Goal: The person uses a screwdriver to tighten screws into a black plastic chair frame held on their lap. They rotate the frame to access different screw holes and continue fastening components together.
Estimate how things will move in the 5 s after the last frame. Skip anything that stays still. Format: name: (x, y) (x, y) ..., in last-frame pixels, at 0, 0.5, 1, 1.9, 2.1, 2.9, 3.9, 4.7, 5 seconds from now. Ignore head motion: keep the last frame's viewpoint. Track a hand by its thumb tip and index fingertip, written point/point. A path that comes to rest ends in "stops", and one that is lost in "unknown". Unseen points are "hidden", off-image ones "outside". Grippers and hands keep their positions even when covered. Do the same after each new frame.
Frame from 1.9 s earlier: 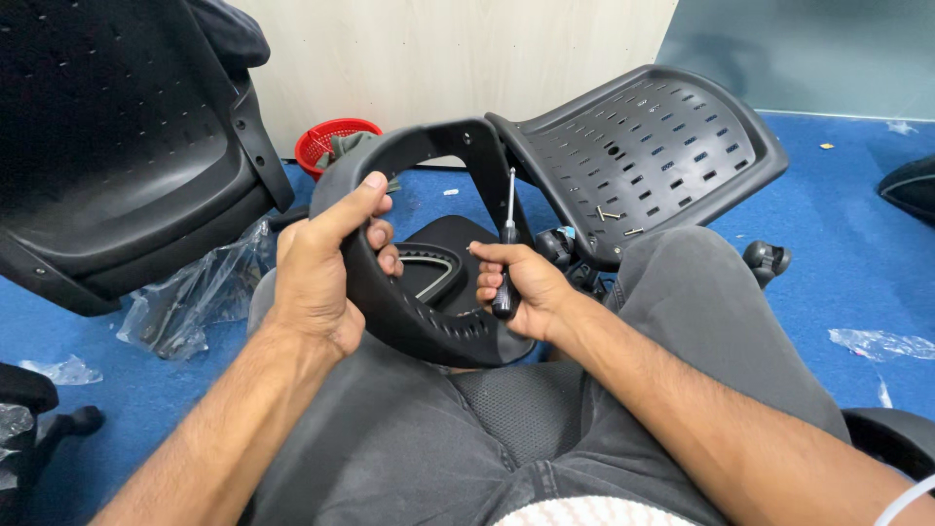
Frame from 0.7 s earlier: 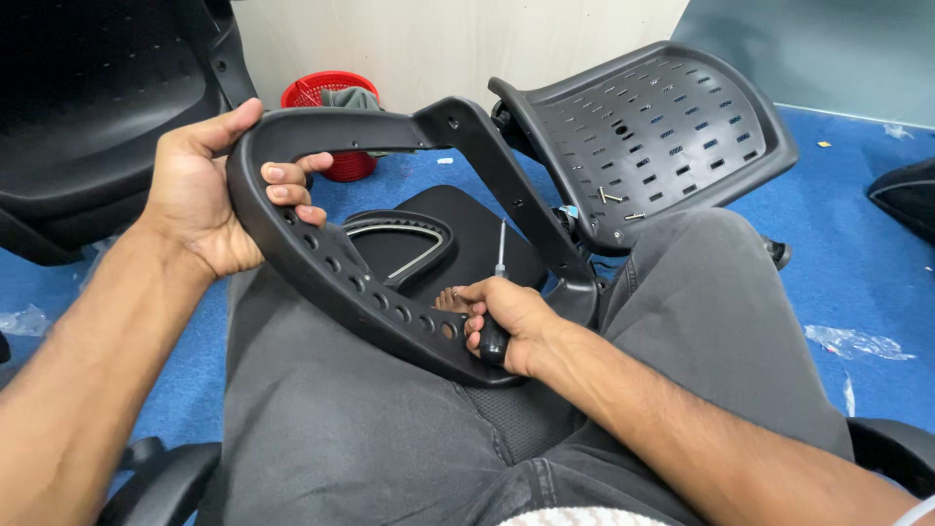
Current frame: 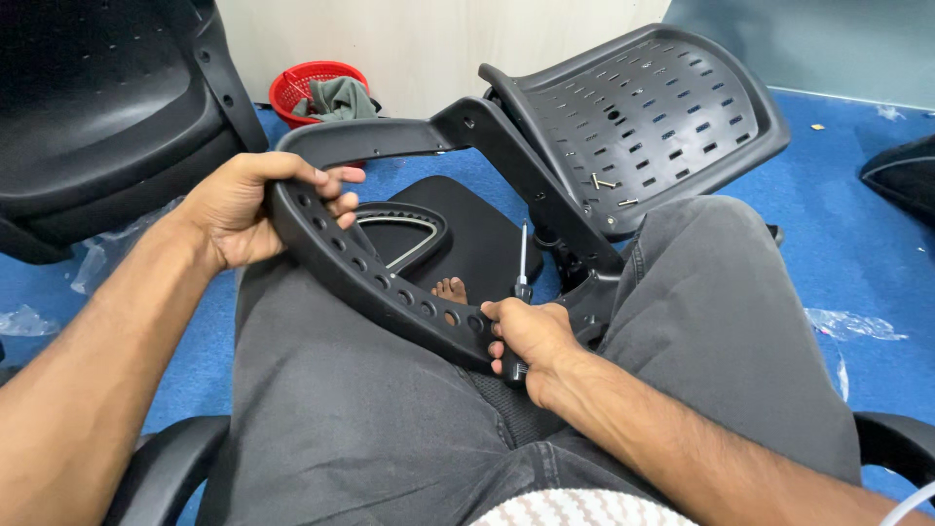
black plastic armrest frame: (394, 292) (388, 295) (397, 302) (394, 311) (409, 317) (389, 329) (412, 357) stops
black-handled screwdriver: (522, 298) (518, 286) (436, 148) (450, 149) (451, 137) (432, 137) (474, 208) (474, 210) (468, 198)
small screw: hidden hidden hidden hidden hidden (378, 164) (347, 183) stops
left hand: (315, 175)/(351, 173) (300, 200)/(329, 186) (310, 198)/(339, 170) (328, 216)/(361, 179) (325, 218)/(360, 168) (365, 175)/(364, 181) (336, 206)/(324, 225) (338, 206)/(329, 226) (341, 206)/(332, 225)
right hand: (485, 306)/(495, 322) (482, 291)/(493, 308) (393, 167)/(400, 181) (395, 150)/(402, 173) (397, 145)/(399, 167) (389, 160)/(385, 174) (478, 231)/(478, 198) (475, 236)/(471, 189) (490, 232)/(467, 175)

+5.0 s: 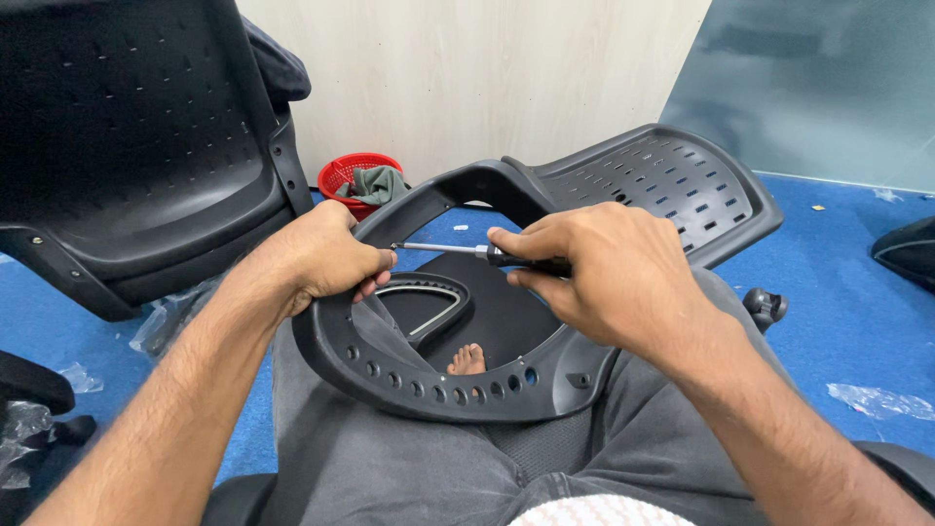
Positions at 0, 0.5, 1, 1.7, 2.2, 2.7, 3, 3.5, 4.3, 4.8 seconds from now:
black-handled screwdriver: (497, 254) (491, 232) (496, 244) (486, 263) (487, 255) (493, 259) (490, 270) (493, 251) (475, 244) (484, 253)
small screw: (396, 245) (397, 245) (396, 244) (383, 249) (383, 245) (388, 250) (382, 248) (386, 246) (381, 245) (377, 245)
left hand: (389, 262)/(381, 277) (386, 263)/(376, 266) (390, 262)/(382, 264) (381, 265)/(372, 273) (376, 266)/(369, 269) (383, 269)/(369, 272) (378, 268)/(370, 265) (377, 264)/(365, 267) (376, 261)/(364, 257) (369, 259)/(360, 262)
right hand: (514, 280)/(496, 237) (513, 244)/(501, 215) (533, 255)/(507, 228) (517, 252)/(526, 286) (531, 258)/(534, 269) (529, 265)/(522, 252) (517, 296)/(517, 276) (522, 261)/(532, 267) (517, 266)/(508, 228) (515, 274)/(521, 257)

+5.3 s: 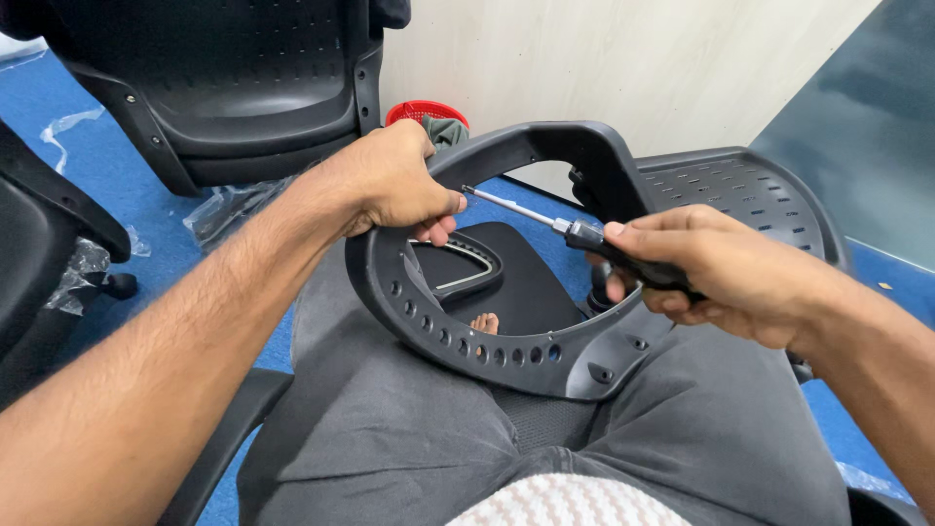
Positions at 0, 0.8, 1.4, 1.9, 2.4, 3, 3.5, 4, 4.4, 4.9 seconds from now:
left hand: (446, 201)/(418, 154) (455, 204)/(443, 187) (463, 204)/(446, 206) (456, 203)/(443, 208) (455, 204)/(439, 208) (457, 201)/(451, 210) stops
right hand: (603, 241)/(600, 268) (612, 252)/(614, 213) (611, 259)/(614, 225) (604, 245)/(592, 253) (610, 242)/(597, 213) (615, 245)/(606, 227) (615, 241)/(607, 221) (610, 245)/(601, 223) (604, 241)/(601, 219) (614, 244)/(598, 229)

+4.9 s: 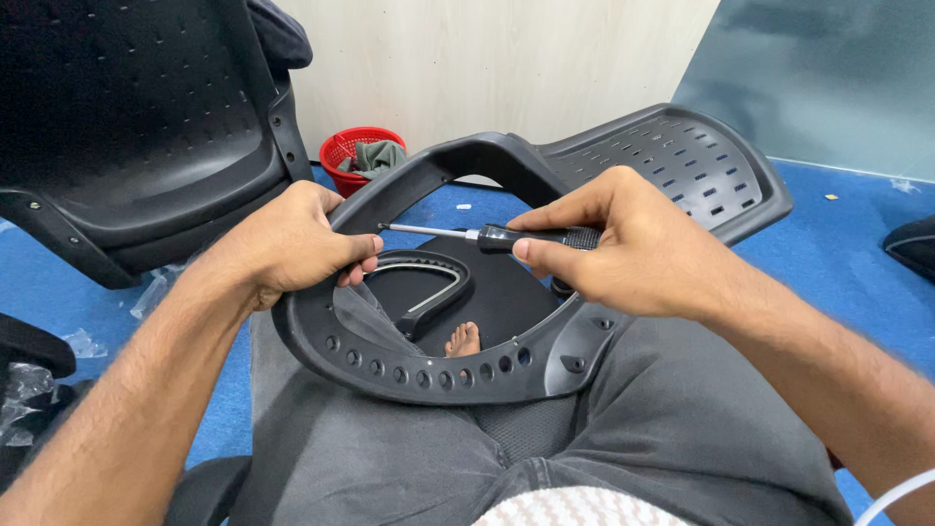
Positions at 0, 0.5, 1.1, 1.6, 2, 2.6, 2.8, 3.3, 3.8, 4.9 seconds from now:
black plastic armrest frame: (434, 380) (433, 386) (435, 383) (431, 384) (430, 378) (453, 373) (448, 368) (441, 357) (405, 367) (415, 366)
black-handled screwdriver: (492, 238) (483, 236) (502, 243) (482, 277) (530, 305) (635, 280) (630, 281) (609, 313) (620, 238) (652, 225)
small screw: (383, 225) (384, 228) (381, 222) (370, 230) (362, 236) (353, 242) (342, 246) (319, 257) hidden (287, 248)
left hand: (381, 243)/(376, 251) (381, 257)/(368, 256) (381, 234)/(374, 244) (379, 229)/(366, 243) (349, 238)/(341, 258) (350, 247)/(346, 259) (340, 255)/(341, 266) (309, 264)/(317, 270) (290, 256)/(299, 270) (340, 179)/(340, 187)
right hand: (527, 251)/(512, 237) (514, 246)/(500, 224) (522, 250)/(514, 246) (495, 288)/(504, 324) (519, 315)/(544, 342) (615, 273)/(613, 290) (610, 268)/(617, 294) (587, 238)/(587, 278) (575, 241)/(586, 250) (602, 242)/(616, 256)

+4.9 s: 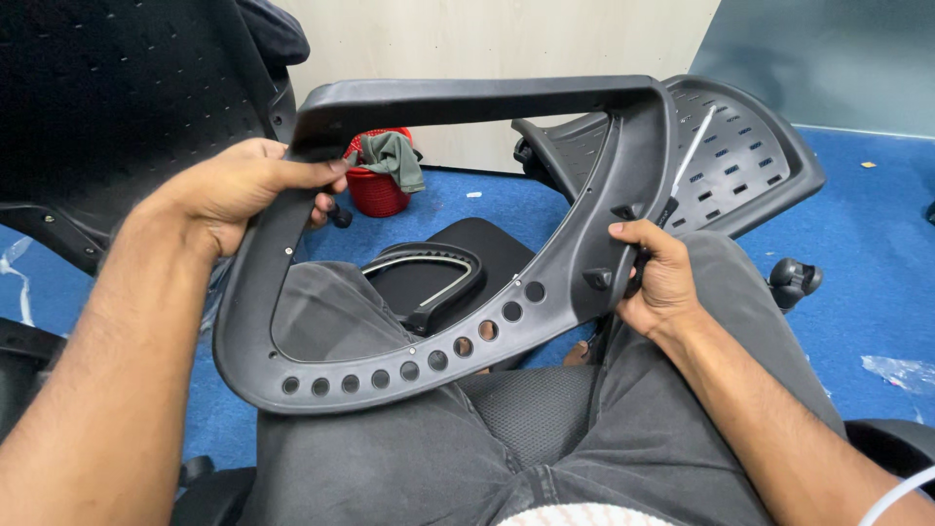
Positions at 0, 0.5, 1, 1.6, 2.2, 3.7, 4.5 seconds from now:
black plastic armrest frame: (424, 365) (423, 362) (429, 306) (448, 296) (448, 298) (405, 269) (470, 331)
black-handled screwdriver: (669, 207) (615, 227) (575, 250) (680, 185) (670, 205) (542, 197) (513, 216)
left hand: (338, 177)/(339, 185) (346, 190)/(343, 198) (375, 227)/(374, 232) (423, 251)/(416, 254) (429, 252)/(418, 259) (390, 187)/(369, 177) (460, 254)/(408, 262)
right hand: (616, 229)/(632, 242) (574, 234)/(578, 247) (562, 264)/(571, 281) (661, 208)/(676, 210) (659, 219)/(682, 222) (497, 235)/(498, 218) (463, 243)/(460, 239)

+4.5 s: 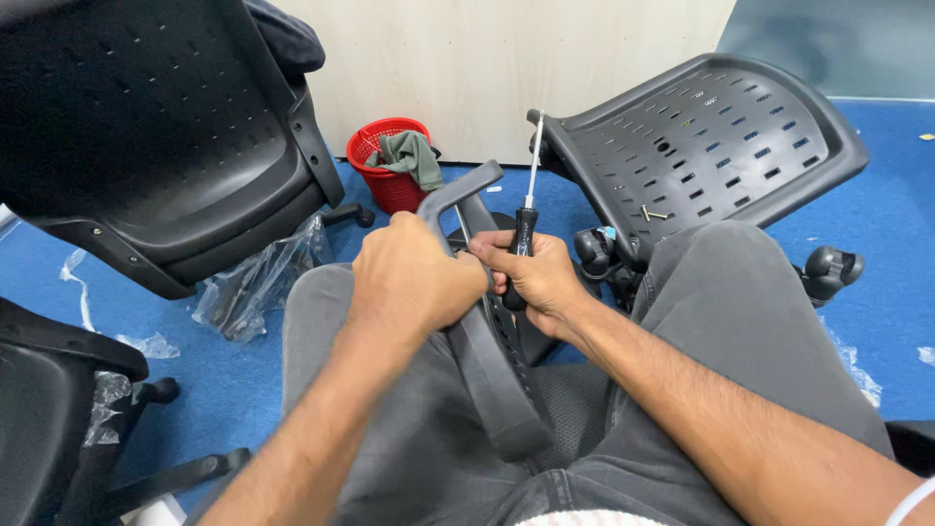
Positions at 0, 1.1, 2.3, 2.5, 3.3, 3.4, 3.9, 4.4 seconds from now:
black plastic armrest frame: (485, 336) (497, 451) (484, 458) (488, 455) (518, 453) (518, 454) (523, 425) (505, 438)
black-handled screwdriver: (526, 219) (467, 237) (474, 257) (476, 249) (513, 248) (521, 251) (564, 223) (512, 174)
small screw: hidden hidden hidden hidden (444, 260) (440, 263) (413, 271) (388, 276)
left hand: (474, 261)/(423, 269) (418, 301)/(420, 292) (417, 300)/(420, 292) (424, 300)/(428, 295) (449, 297)/(456, 289) (447, 298)/(452, 289) (418, 298)/(417, 292) (390, 309)/(394, 293)
right hand: (477, 247)/(474, 243) (414, 272)/(411, 261) (418, 272)/(418, 262) (428, 267)/(421, 258) (456, 256)/(452, 274) (481, 259)/(475, 266) (579, 245)/(591, 214) (545, 135)/(575, 87)

